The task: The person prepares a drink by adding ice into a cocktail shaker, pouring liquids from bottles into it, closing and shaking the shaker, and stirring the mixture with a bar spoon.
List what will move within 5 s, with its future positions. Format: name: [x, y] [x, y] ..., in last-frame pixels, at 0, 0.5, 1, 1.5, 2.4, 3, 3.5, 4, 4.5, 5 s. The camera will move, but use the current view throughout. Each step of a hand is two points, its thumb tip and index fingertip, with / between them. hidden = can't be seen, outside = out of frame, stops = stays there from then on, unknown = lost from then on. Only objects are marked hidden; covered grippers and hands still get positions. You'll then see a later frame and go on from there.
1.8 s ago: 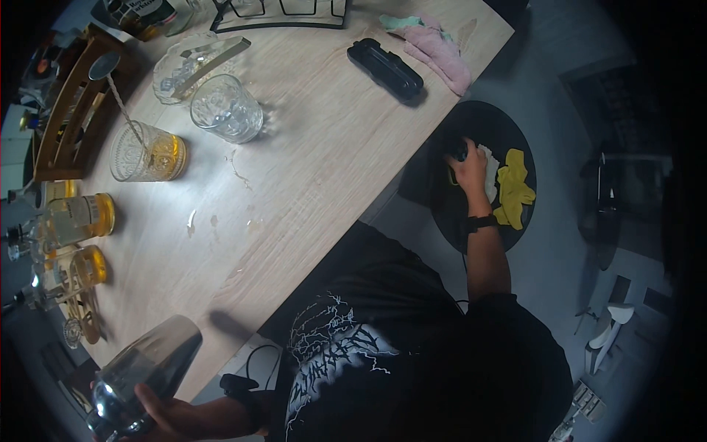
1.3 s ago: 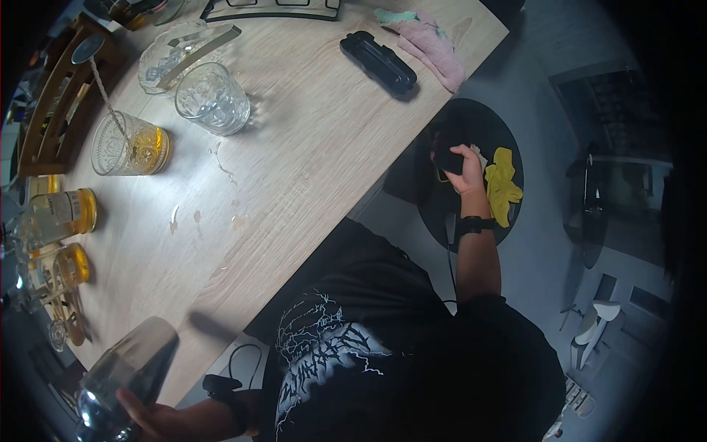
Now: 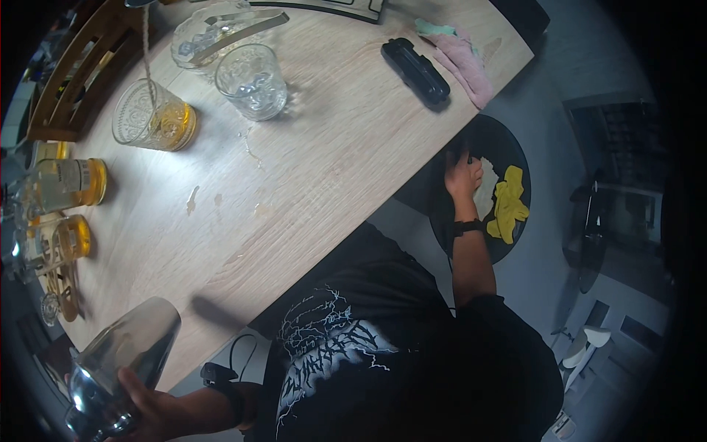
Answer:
steel cocktail shaker tin: [138, 337] [135, 340] [120, 345] [106, 376] [112, 414] [126, 414] [141, 423] [149, 419] [184, 431] [152, 415]
domed steel shaker lid: [96, 403] [94, 393] [94, 386] [93, 402] [89, 413] [105, 416] [112, 425] [123, 425] [149, 412] [128, 399]
left hand: [116, 359]/[79, 416] [119, 360]/[73, 414] [119, 359]/[71, 414] [128, 376]/[78, 418] [117, 391]/[72, 425] [127, 396]/[83, 423] [130, 398]/[88, 436] [145, 395]/[102, 441] [201, 376]/outside [170, 374]/[107, 418]
right hand: [447, 155]/[465, 142] [447, 156]/[464, 141] [453, 157]/[476, 148] [462, 141]/[513, 138] [303, 166]/[316, 144] [302, 169]/[309, 146] [298, 170]/[301, 150] [299, 168]/[300, 150] [241, 401]/[158, 435] [189, 411]/[115, 425]

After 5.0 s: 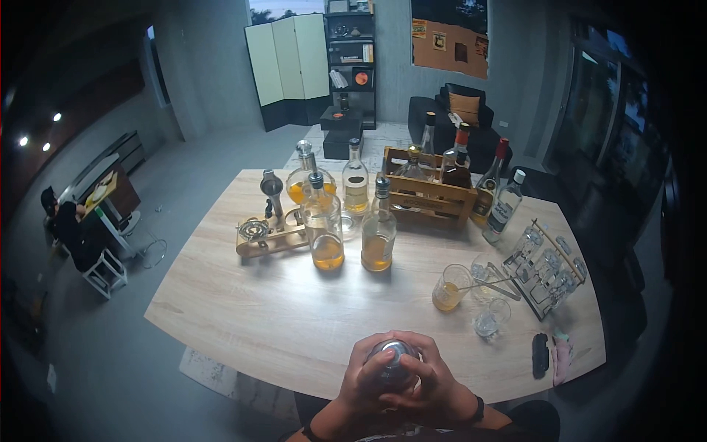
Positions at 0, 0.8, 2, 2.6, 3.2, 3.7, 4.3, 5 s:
steel cocktail shaker tin: [389, 378] [381, 360] [405, 337] [396, 346] [387, 372] [398, 395] [380, 369] [382, 365]
domed steel shaker lid: [392, 359] [394, 353] [438, 327] [437, 335] [420, 370] [506, 356] [451, 347] [448, 341]
left hand: [413, 376]/[392, 349] [410, 378]/[378, 342] [406, 382]/[367, 341] [407, 382]/[369, 345] [409, 381]/[382, 352] [391, 410]/[384, 370] [398, 385]/[382, 343] [404, 382]/[386, 341]
right hand: [380, 399]/[397, 356] [376, 390]/[393, 346] [400, 360]/[457, 317] [393, 362]/[452, 332] [383, 397]/[440, 365] [467, 406]/[547, 324] [434, 362]/[466, 326] [433, 356]/[460, 323]

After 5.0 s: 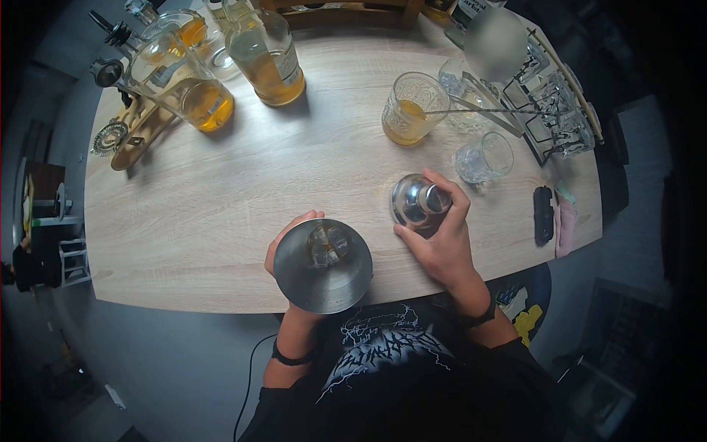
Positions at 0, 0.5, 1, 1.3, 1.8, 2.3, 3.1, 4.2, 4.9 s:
steel cocktail shaker tin: [324, 263] [322, 257] [313, 240] [304, 238] [322, 256] stops
left hand: [366, 275]/[321, 221] [366, 273]/[326, 225] [351, 265]/[321, 236] [338, 288]/[257, 226] [399, 400]/[363, 382] [488, 307]/[506, 277] [456, 399]/[461, 380] [528, 432]/[543, 424] [252, 418]/[224, 357]
right hand: [401, 228]/[438, 178] [402, 225]/[438, 178] [529, 257]/[544, 238] unknown

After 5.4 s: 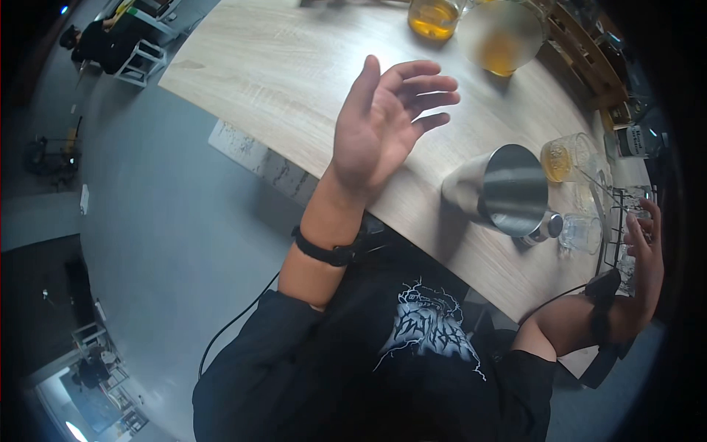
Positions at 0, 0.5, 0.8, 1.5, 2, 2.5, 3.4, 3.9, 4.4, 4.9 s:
steel cocktail shaker tin: [499, 190] [499, 190] [499, 190] [450, 181] [450, 185] [462, 184] [459, 179] [446, 190] [525, 197] [522, 195]
twisted metal bar spoon: [597, 186] [597, 186] [604, 171] [614, 176] [632, 197] [630, 190] [632, 191] [656, 216] [581, 259] [570, 246]
left hand: [352, 57]/[437, 64] [420, 89]/[477, 109] [476, 253]/[476, 137] [467, 232]/[478, 174] [469, 231]/[474, 169] [480, 229]/[476, 163] [473, 221]/[476, 166] [442, 197]/[442, 172] [501, 205]/[499, 148] [503, 215]/[498, 147]
right hand: [635, 217]/[641, 203] [636, 180]/[633, 170] [624, 168]/[619, 169] [648, 189]/[638, 189] [663, 227]/[653, 217] unknown

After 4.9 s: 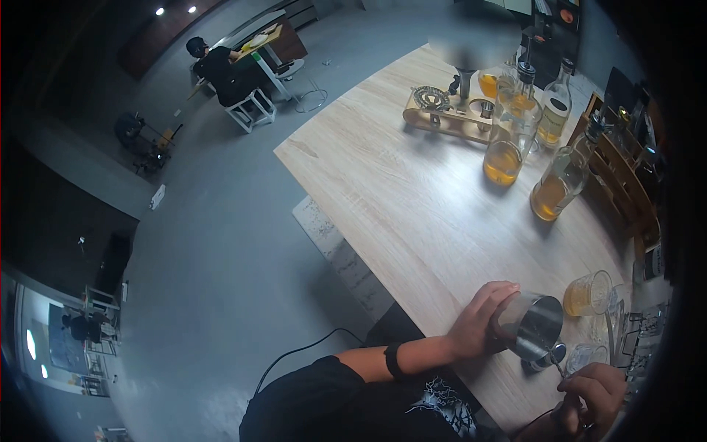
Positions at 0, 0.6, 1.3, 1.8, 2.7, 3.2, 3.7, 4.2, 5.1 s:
steel cocktail shaker tin: [528, 324] [528, 325] [526, 323] [524, 320] [502, 337] [512, 348] [508, 340] [504, 338] [495, 323]
twisted metal bar spoon: [556, 365] [546, 359] [539, 359] [536, 357] [535, 377] [510, 380] [529, 378] [534, 383] [553, 394]
left hand: [511, 339]/[515, 285] [512, 337]/[516, 286] [511, 335]/[513, 284] [509, 333]/[509, 283] [509, 325]/[509, 288] [516, 326]/[519, 302] [515, 324]/[518, 295] [512, 326]/[514, 290] [498, 331]/[496, 293]
right hand: [575, 394]/[574, 379] [558, 386]/[554, 367] [552, 387]/[550, 370] [544, 392]/[544, 372] [525, 411]/[535, 395] [495, 425]/[506, 406] [523, 406]/[529, 391] [530, 406]/[536, 394] outside/[571, 439]

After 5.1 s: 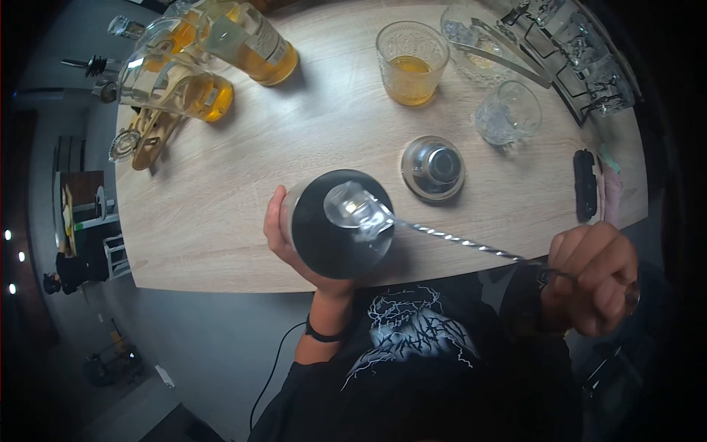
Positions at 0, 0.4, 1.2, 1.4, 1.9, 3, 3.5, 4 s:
steel cocktail shaker tin: [339, 224] [331, 226] [316, 225] [306, 226] [304, 224] [325, 221] [342, 224] [349, 227]
twisted metal bar spoon: [481, 248] [588, 164] [578, 163] [596, 166] [621, 165] [571, 104] [523, 212] [427, 271]
clear ice cube: [356, 208] [522, 99] [520, 117] [537, 129] hidden hidden hidden hidden
left hand: [352, 225]/[303, 203] [343, 222]/[302, 198] [346, 214]/[289, 202] [356, 213]/[308, 199] [352, 213]/[298, 202] [354, 223]/[275, 201] [345, 224]/[283, 205] [352, 216]/[275, 204]
right hand: [602, 289]/[586, 284] [651, 253]/[639, 235] [606, 194]/[606, 187] [614, 183]/[613, 175] [646, 188]/[641, 163] unknown

